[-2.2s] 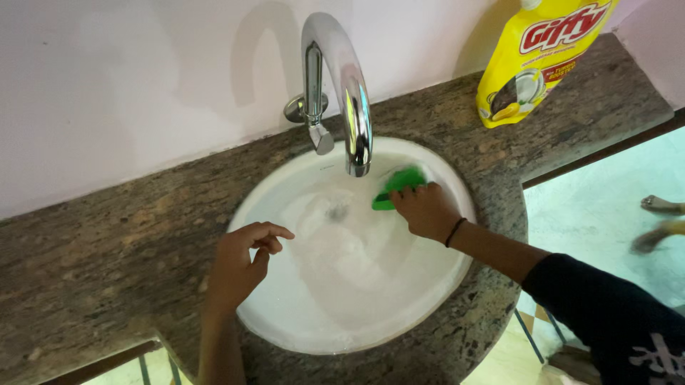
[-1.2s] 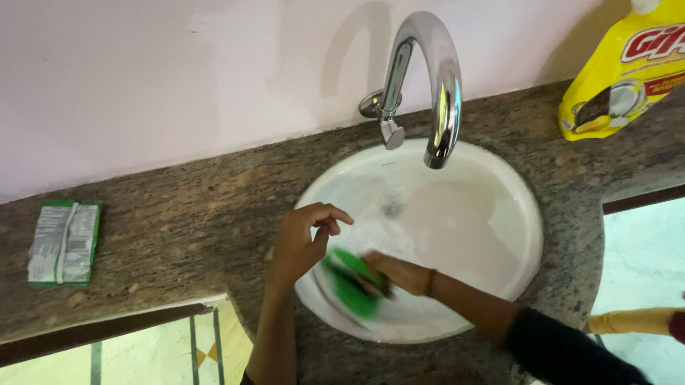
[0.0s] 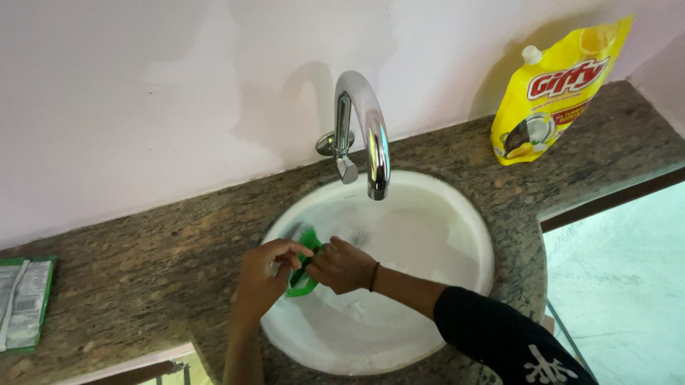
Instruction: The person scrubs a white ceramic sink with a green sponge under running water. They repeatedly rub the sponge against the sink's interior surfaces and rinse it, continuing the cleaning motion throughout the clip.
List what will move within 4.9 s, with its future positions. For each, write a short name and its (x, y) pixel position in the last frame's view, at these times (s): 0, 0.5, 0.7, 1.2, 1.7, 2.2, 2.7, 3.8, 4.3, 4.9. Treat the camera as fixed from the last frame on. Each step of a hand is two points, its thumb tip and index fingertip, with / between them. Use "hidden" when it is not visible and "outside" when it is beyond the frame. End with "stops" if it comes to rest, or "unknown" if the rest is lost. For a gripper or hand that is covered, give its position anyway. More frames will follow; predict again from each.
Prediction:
green scrub brush with handle: (303, 262) (304, 256) (307, 264) (327, 222) (369, 212) (313, 229) (434, 217) (439, 243) (348, 250) (344, 229)
left hand: (288, 264)/(306, 252) (288, 261)/(307, 251) (287, 261)/(305, 251) (286, 263)/(306, 253) (288, 265)/(311, 255) (281, 267)/(305, 254) (287, 266)/(308, 254) (276, 273)/(301, 259) (277, 268)/(299, 253) (281, 268)/(303, 256)
right hand: (325, 273)/(325, 270) (323, 278)/(320, 265) (325, 287)/(321, 270) (328, 250)/(337, 240) (366, 231)/(375, 223) (327, 251)/(326, 242) (414, 239)/(431, 238) (422, 252)/(439, 255) (373, 238)/(364, 239) (363, 225)/(360, 222)

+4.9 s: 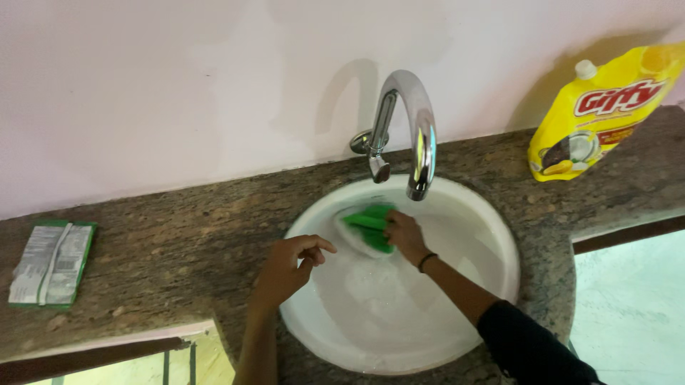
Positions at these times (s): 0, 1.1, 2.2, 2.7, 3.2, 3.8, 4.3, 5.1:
green scrub brush with handle: (368, 228) (358, 258) (411, 218) (445, 297) (380, 225) (334, 229) (345, 312) (352, 257)
left hand: (308, 258)/(331, 249) (304, 263)/(329, 250) (304, 263)/(327, 252) (300, 262)/(324, 248) (302, 260)/(326, 248) (302, 261)/(324, 247) (296, 257)/(316, 246) (301, 260)/(322, 248)
right hand: (388, 226)/(385, 223) (387, 265)/(375, 257) (416, 233)/(423, 237) (430, 286)/(447, 280) (397, 239)/(393, 221) (352, 253)/(338, 248) (368, 291)/(371, 289) (376, 261)/(368, 251)

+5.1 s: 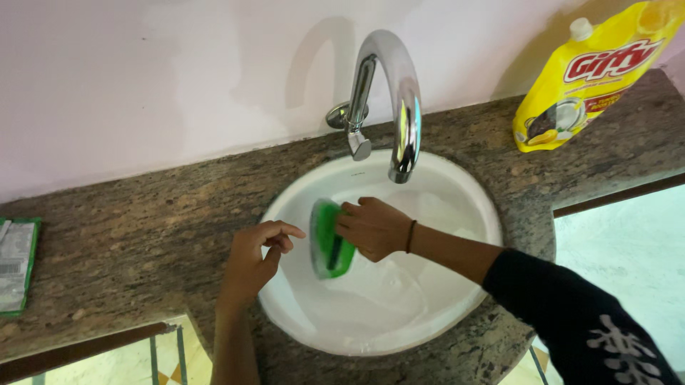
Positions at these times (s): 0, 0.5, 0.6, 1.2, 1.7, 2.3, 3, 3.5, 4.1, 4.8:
green scrub brush with handle: (332, 240) (339, 218) (360, 208) (381, 249) (379, 217) (369, 262) (390, 220) (368, 279) (370, 224) (380, 209)
right hand: (358, 242)/(348, 233) (364, 228)/(354, 217) (376, 222)/(375, 216) (387, 241)/(387, 247) (382, 217)/(382, 218) (391, 255)/(390, 254) (404, 228)/(407, 223) (390, 281)/(385, 274) (395, 231)/(387, 234) (402, 231)/(394, 227)

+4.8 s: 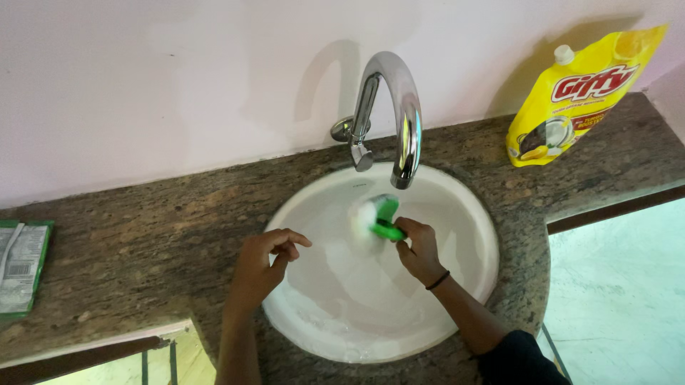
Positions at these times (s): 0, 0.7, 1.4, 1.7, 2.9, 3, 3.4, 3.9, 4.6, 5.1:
green scrub brush with handle: (381, 217) (371, 231) (378, 227) (392, 217) (375, 218) (375, 220) (377, 211) (370, 242) (372, 260) (370, 259)
left hand: (287, 251)/(307, 242) (288, 255)/(313, 245) (294, 257)/(316, 249) (293, 257)/(317, 247) (296, 257)/(321, 250) (295, 259)/(321, 251) (298, 258)/(323, 252) (324, 269)/(345, 241) (346, 289)/(357, 265) (344, 294)/(363, 282)
right hand: (403, 239)/(395, 235) (392, 237)/(380, 235) (386, 234)/(380, 236) (382, 240)/(385, 239) (382, 242)/(388, 238) (383, 242)/(388, 240) (391, 232)/(394, 227) (384, 243)/(390, 242) (385, 263)/(386, 251) (390, 280)/(391, 270)

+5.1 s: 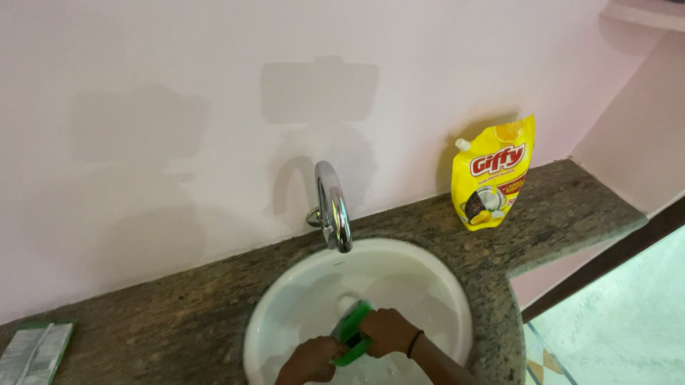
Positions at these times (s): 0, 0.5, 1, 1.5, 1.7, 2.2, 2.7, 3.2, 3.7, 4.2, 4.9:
green scrub brush with handle: (352, 332) (353, 342) (353, 344) (358, 341) (359, 349) (351, 318) (351, 328) (343, 322) (342, 319) (347, 314) (345, 295)
left hand: (328, 371)/(348, 357) (329, 358)/(348, 334) (324, 351)/(346, 336) (318, 370)/(353, 344) (321, 366)/(347, 357) (322, 365)/(346, 347) (318, 370)/(341, 354) (316, 364)/(337, 357) (327, 373)/(339, 362) (325, 366)/(338, 349) (319, 350)/(341, 331)
right hand: (374, 352)/(375, 342) (371, 345)/(361, 324) (371, 344)/(365, 330) (375, 343)/(370, 323) (373, 341)/(372, 334) (367, 333)/(361, 319) (368, 334)/(361, 320) (360, 339)/(359, 320) (364, 340)/(363, 326) (363, 330)/(360, 320) (361, 313)/(358, 304)

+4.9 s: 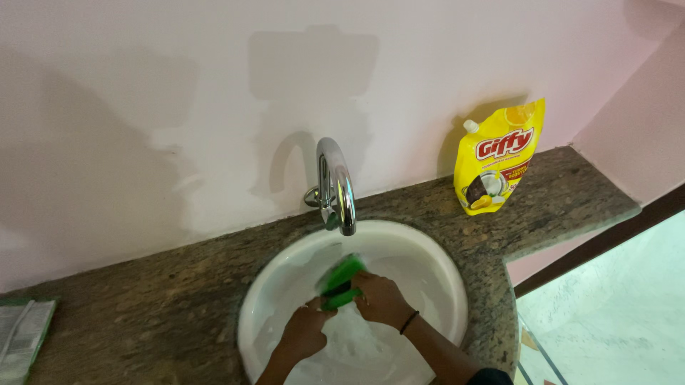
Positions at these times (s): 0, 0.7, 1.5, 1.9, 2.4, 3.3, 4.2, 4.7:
green scrub brush with handle: (341, 281) (347, 336) (363, 325) (354, 326) (355, 322) (357, 325) (331, 334) (354, 319)
left hand: (314, 335)/(336, 316) (315, 352)/(337, 342) (336, 326)/(348, 324) (330, 333)/(343, 330) (319, 332)/(343, 328) (325, 335)/(344, 326) (304, 339)/(319, 332) (315, 339)/(336, 316)
right hand: (357, 299)/(355, 290) (363, 331)/(363, 323) (369, 314)/(369, 307) (362, 318)/(361, 313) (364, 312)/(366, 306) (368, 317)/(363, 309) (348, 332)/(340, 322) (374, 302)/(369, 298)

